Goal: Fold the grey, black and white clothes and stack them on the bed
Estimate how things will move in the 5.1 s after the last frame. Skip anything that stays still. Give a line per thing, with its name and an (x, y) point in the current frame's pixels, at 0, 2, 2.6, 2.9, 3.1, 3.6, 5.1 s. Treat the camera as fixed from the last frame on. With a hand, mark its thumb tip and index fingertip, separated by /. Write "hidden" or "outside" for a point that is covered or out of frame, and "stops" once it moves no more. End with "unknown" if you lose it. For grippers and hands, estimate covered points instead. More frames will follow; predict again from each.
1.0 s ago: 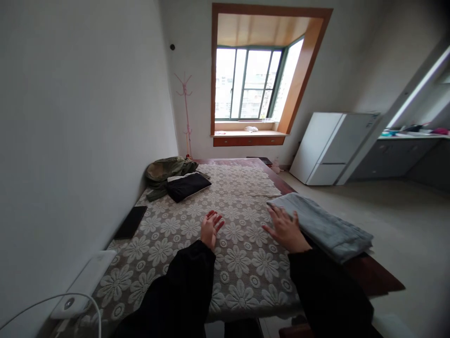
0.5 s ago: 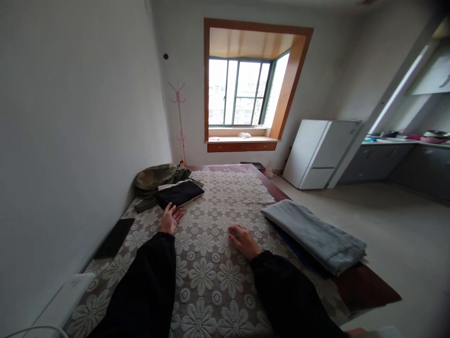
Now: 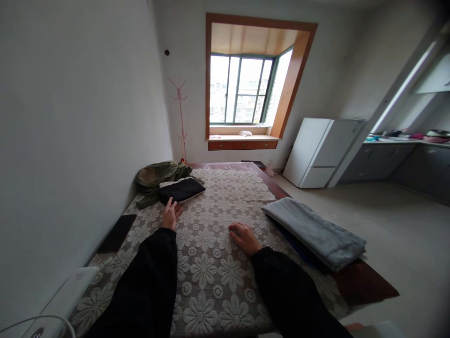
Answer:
black shirt: (182, 191) (218, 301) (213, 297) (208, 263) (205, 219) (206, 227) (209, 256)
left hand: (177, 202)/(173, 196) outside (139, 290)/(132, 280) (135, 247)/(134, 239) (142, 214)/(139, 206) (161, 215)/(159, 212) (149, 225)/(152, 219)
right hand: (231, 233)/(228, 231) (263, 293)/(255, 294) (289, 280)/(289, 268) (282, 246)/(281, 233) (268, 216)/(268, 207) (254, 219)/(253, 213) (272, 223)/(265, 221)

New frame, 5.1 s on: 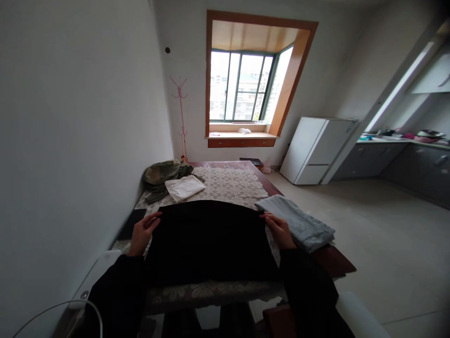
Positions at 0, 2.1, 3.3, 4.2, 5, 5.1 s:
black shirt: (211, 242) (212, 267) (207, 243) (208, 241) (209, 243) (209, 245)
left hand: (163, 218)/(163, 213) (144, 311)/(142, 312) (169, 209)/(167, 208) (148, 268)/(143, 272) (140, 274)/(132, 273) (141, 276)/(134, 273)
right hand: (261, 217)/(257, 215) (306, 289)/(302, 286) (248, 207)/(247, 206) (272, 262)/(274, 266) (278, 270)/(281, 278) (279, 270)/(281, 277)

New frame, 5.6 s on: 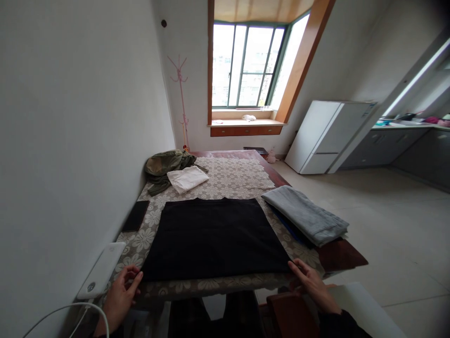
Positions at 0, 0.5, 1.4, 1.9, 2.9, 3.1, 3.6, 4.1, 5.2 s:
black shirt: (214, 238) (216, 241) (214, 227) (215, 227) (214, 229) (214, 229) (214, 229) (212, 229) (229, 224)
left hand: (148, 271)/(141, 272) (142, 287)/(145, 279) (157, 214)/(155, 213) (176, 214)/(174, 207) (207, 224)/(204, 211) (183, 223)/(179, 213) (165, 227)/(155, 222) (168, 230)/(159, 223) (207, 226)/(205, 216)
right hand: (288, 263)/(290, 269) (291, 275)/(286, 260) (267, 203)/(266, 203) (251, 209)/(251, 201) (223, 221)/(223, 209) (250, 218)/(250, 208) (254, 218)/(254, 208) (255, 218)/(251, 211) unknown

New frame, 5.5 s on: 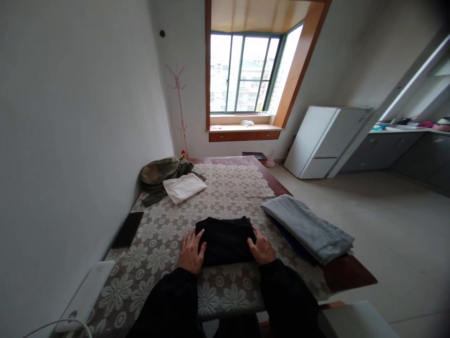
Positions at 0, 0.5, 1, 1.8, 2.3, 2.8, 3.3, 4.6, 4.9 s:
black shirt: (226, 241) (226, 241) (227, 250) (230, 273) (239, 261) (296, 195) (300, 212) (303, 219) (303, 219)
left hand: (202, 243)/(202, 230) (205, 234)/(196, 229) (211, 237)/(197, 223) (206, 250)/(197, 227) (206, 243)/(201, 232) (200, 242)/(201, 236) (200, 242)/(200, 237) (199, 240)/(199, 235) (197, 233)/(197, 229)
right hand: (250, 240)/(251, 228) (250, 241)/(250, 231) (257, 255)/(260, 249) (273, 270)/(247, 267) (264, 255)/(261, 244) (318, 201)/(320, 196) (326, 223)/(321, 220) (273, 208)/(269, 201) (272, 207)/(269, 202)

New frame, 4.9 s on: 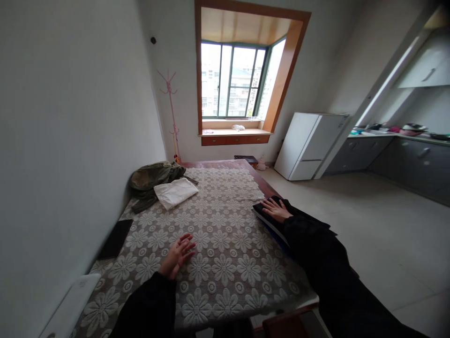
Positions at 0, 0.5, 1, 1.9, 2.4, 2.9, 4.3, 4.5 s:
white shirt: (175, 192) (175, 192) (176, 194) (170, 260) (190, 261) (198, 266) (200, 302) (198, 299)
left hand: (188, 240)/(188, 236) (177, 208)/(174, 203) (172, 206)/(172, 204) (148, 294)/(131, 276) (135, 296)/(137, 276) (143, 261)/(142, 248) outside outside
right hand: (262, 210)/(259, 204) (232, 279)/(225, 267) (232, 282)/(225, 273) (152, 302)/(150, 290) (237, 246)/(239, 242) (244, 240)/(241, 228) (258, 288)/(252, 280) (247, 255)/(242, 244)

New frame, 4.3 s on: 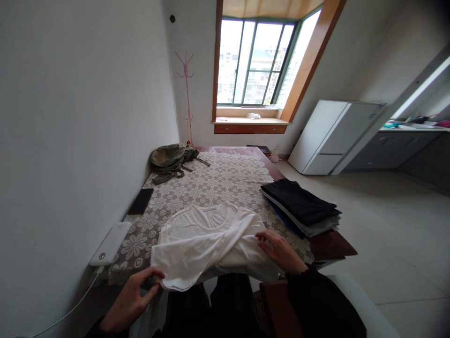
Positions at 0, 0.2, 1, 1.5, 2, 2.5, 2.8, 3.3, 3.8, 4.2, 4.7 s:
white shirt: (211, 244) (209, 244) (212, 252) (212, 250) (213, 243) (213, 244) (214, 237) (213, 238) (212, 238) (211, 236) (211, 233)
left hand: (161, 284)/(164, 280) (161, 281)/(163, 276) (167, 289)/(172, 279) (178, 222)/(178, 220) (174, 215)/(175, 218) (179, 215)/(178, 216) (174, 209)/(178, 209) (176, 219)/(178, 214) (169, 219)/(176, 214) (169, 206)/(175, 200) (171, 205)/(176, 197)
right hand: (260, 244)/(255, 239) (252, 222)/(249, 214) (268, 225)/(268, 226) (247, 228)/(251, 230) (252, 229)/(252, 228) (249, 231)/(251, 228) (244, 204)/(242, 202) (253, 217)/(248, 216) (264, 226)/(246, 212) (262, 216)/(247, 201) (254, 213)/(244, 196)

